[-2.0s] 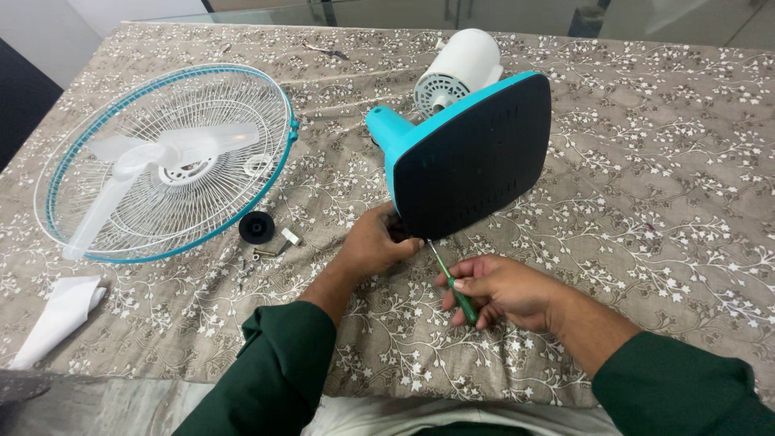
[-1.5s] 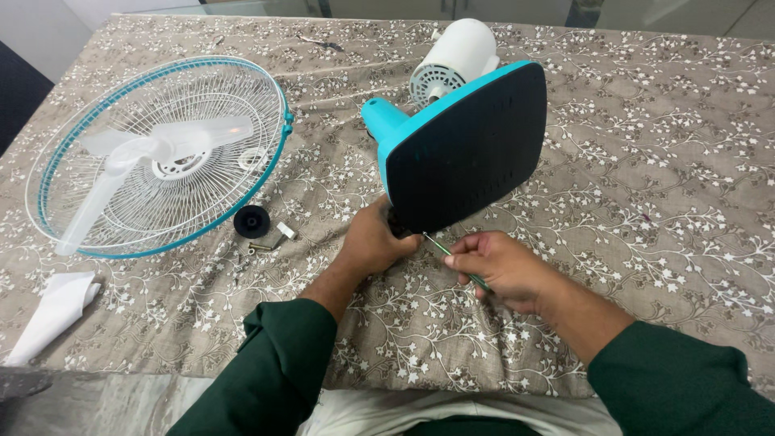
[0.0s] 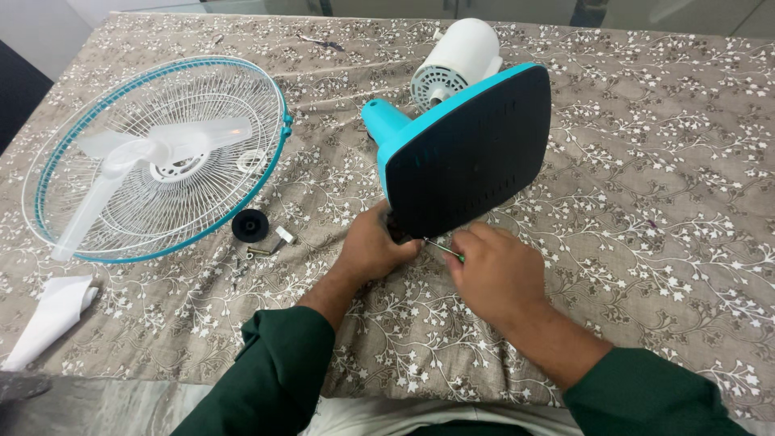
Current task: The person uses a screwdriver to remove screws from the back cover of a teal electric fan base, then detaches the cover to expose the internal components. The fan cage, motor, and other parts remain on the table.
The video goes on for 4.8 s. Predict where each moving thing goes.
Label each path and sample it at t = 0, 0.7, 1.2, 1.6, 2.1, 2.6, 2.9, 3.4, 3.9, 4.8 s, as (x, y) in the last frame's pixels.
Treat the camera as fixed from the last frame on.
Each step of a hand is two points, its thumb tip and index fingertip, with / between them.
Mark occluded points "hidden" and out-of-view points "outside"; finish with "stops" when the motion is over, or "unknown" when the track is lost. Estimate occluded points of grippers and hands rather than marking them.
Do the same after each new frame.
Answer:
green-handled screwdriver: (455, 256) (472, 260) (483, 263) stops
small silver screw: hidden hidden hidden hidden hidden (418, 241) (420, 246) (423, 255) (381, 280) (249, 289)
left hand: (420, 245)/(407, 213) (410, 244)/(411, 210) (414, 245)/(411, 213) (413, 243)/(413, 211) (411, 242)/(411, 211) (411, 244)/(413, 213) (411, 244)/(411, 211) (412, 245)/(411, 209) (357, 252)/(360, 227) (205, 307)/(169, 291)
right hand: (447, 259)/(458, 251) (427, 240)/(444, 248) (432, 248)/(437, 245) (419, 241)/(427, 257) (433, 249)/(438, 246) (426, 238)/(423, 252) (433, 252)/(437, 247) (427, 260)/(437, 260) (383, 286)/(393, 279) (250, 293)/(260, 280)

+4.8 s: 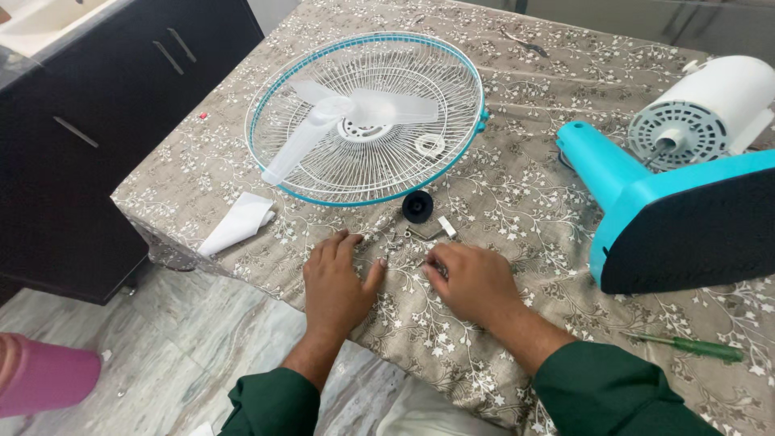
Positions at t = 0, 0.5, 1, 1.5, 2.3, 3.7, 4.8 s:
black base cover plate: (702, 230) (702, 230) (702, 230) (737, 225) (734, 217) outside outside
teal fan base: (632, 196) (632, 196) (632, 196) (659, 177) (617, 182) (628, 192) (663, 216)
left hand: (380, 263)/(356, 236) (390, 257)/(368, 232) (464, 242)/(458, 216) (651, 267)/(675, 190) (591, 247)/(599, 223) (600, 247)/(599, 237) (574, 250)/(576, 234)
right hand: (425, 268)/(434, 259) (448, 289)/(451, 268) (562, 316)/(572, 307) (651, 266)/(702, 197) (610, 270)/(704, 206) (667, 296)/(735, 226) outside

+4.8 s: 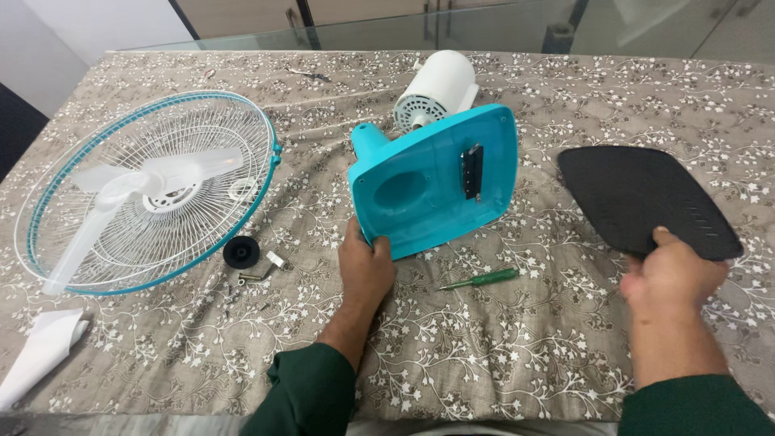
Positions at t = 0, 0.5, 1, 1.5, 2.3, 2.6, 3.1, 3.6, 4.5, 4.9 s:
green-handled screwdriver: (481, 280) (481, 280) (507, 248) (510, 249) (463, 259) (449, 255) (445, 248) (445, 258) (463, 255) (453, 256)
teal fan base: (431, 180) (415, 189) (399, 196) (402, 195) stops
left hand: (378, 236)/(376, 222) (345, 217)/(349, 212) (324, 215)/(308, 209) (437, 238)/(434, 223) (447, 228)/(445, 232) (447, 227)/(445, 232) (447, 227)/(445, 228) (446, 228)/(443, 230) (450, 234)/(442, 229) (449, 235)/(442, 230)
right hand: (663, 227)/(705, 226) (505, 270)/(513, 254) (502, 260)/(510, 248) (508, 259)/(515, 245) (472, 255)/(449, 258) (462, 258)/(439, 261) (466, 255)/(445, 263) (460, 263)/(442, 272) (474, 248)/(460, 263) (466, 256)/(453, 272)

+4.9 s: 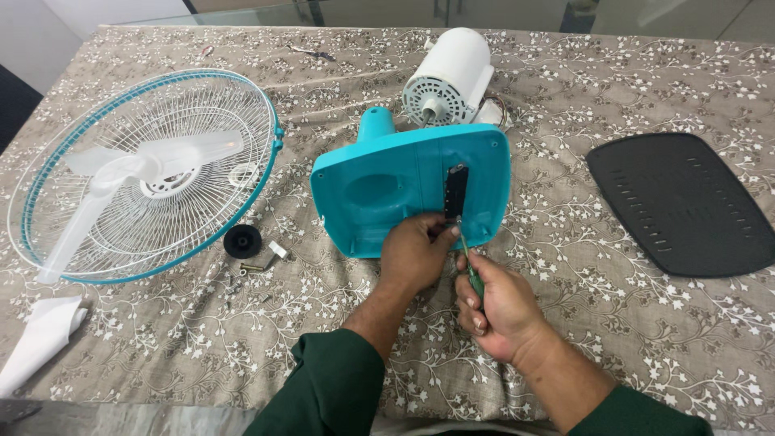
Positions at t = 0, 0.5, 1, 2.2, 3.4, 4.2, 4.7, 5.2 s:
green-handled screwdriver: (471, 266) (471, 265) (474, 245) (467, 265) (461, 266) (464, 264) (458, 266) (465, 267)
left hand: (457, 231)/(449, 224) (456, 230)/(450, 223) (457, 235)/(454, 223) (473, 233)/(461, 253) (467, 226)/(468, 247) (464, 230)/(463, 248) (463, 227)/(464, 248) (473, 236)/(465, 257)
right hand: (474, 253)/(460, 269) (476, 250)/(462, 264) (469, 250)/(472, 256) (468, 268)/(465, 259) (471, 280)/(453, 271) (466, 274)/(460, 266) (469, 275)/(452, 264) (464, 266)/(461, 266)

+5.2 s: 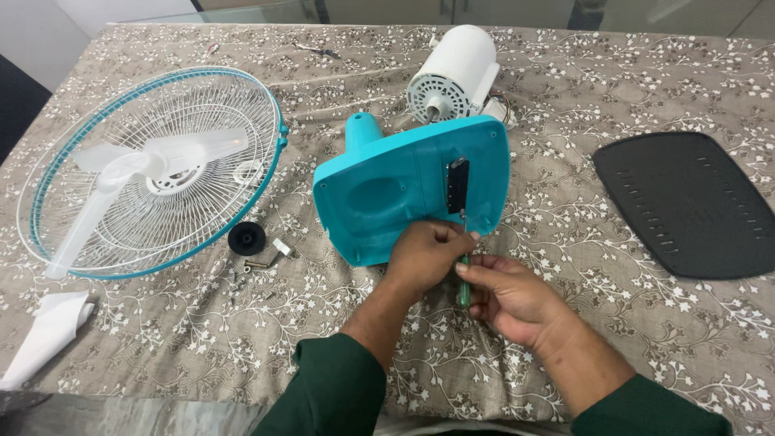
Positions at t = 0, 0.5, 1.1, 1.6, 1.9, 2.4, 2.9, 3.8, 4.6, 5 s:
green-handled screwdriver: (465, 266) (463, 264) (466, 267) (456, 268) (453, 267) (446, 260) (285, 263) (309, 249) (311, 250) (329, 271)
small silver screw: (464, 213) (464, 213) (464, 213) (464, 213) (464, 213) (464, 213) (464, 213) (458, 220) (458, 221) (435, 248)
left hand: (472, 235)/(465, 256) (467, 229)/(468, 251) (464, 227)/(469, 248) (464, 229)/(466, 249) (459, 228)/(465, 249) (458, 236)/(460, 249) (319, 240)/(290, 241) (343, 239)/(324, 232) (342, 241)/(324, 233) (358, 251)/(343, 249)
right hand: (464, 266)/(461, 266) (461, 268)/(457, 270) (463, 274)/(455, 270) (470, 270)/(454, 268) (460, 276)/(452, 268) (454, 279)/(451, 276) (455, 245)/(469, 236) (453, 229)/(467, 218) (457, 226)/(469, 227) (434, 250)/(441, 241)

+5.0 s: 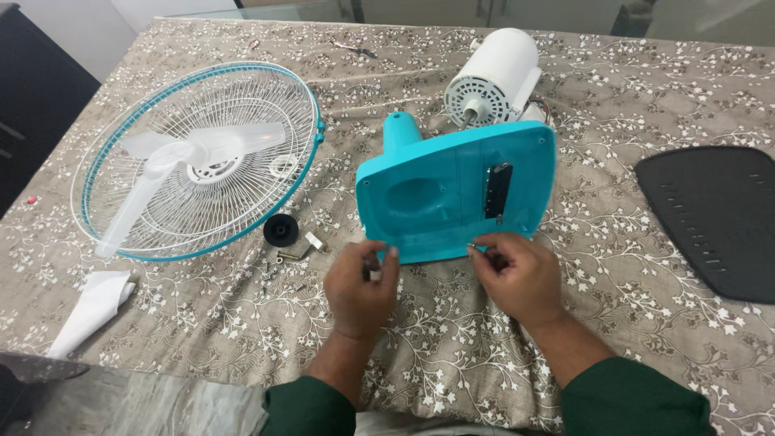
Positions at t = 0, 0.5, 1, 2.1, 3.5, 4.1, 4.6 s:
green-handled screwdriver: (367, 263) (439, 260) (358, 273) (408, 277) (521, 213) stops
small silver screw: (472, 247) (461, 268) hidden hidden hidden hidden hidden
left hand: (396, 245)/(382, 242) (459, 261)/(456, 257) (375, 269)/(371, 265) (398, 262)/(429, 262) (501, 203)/(509, 154) (498, 202)/(506, 148) (506, 201)/(507, 153)
right hand: (471, 250)/(479, 241) (467, 272)/(469, 265) (468, 255)/(478, 254) (463, 299)/(471, 259) (522, 222)/(512, 222) (522, 210)/(496, 220) (526, 203)/(501, 214)

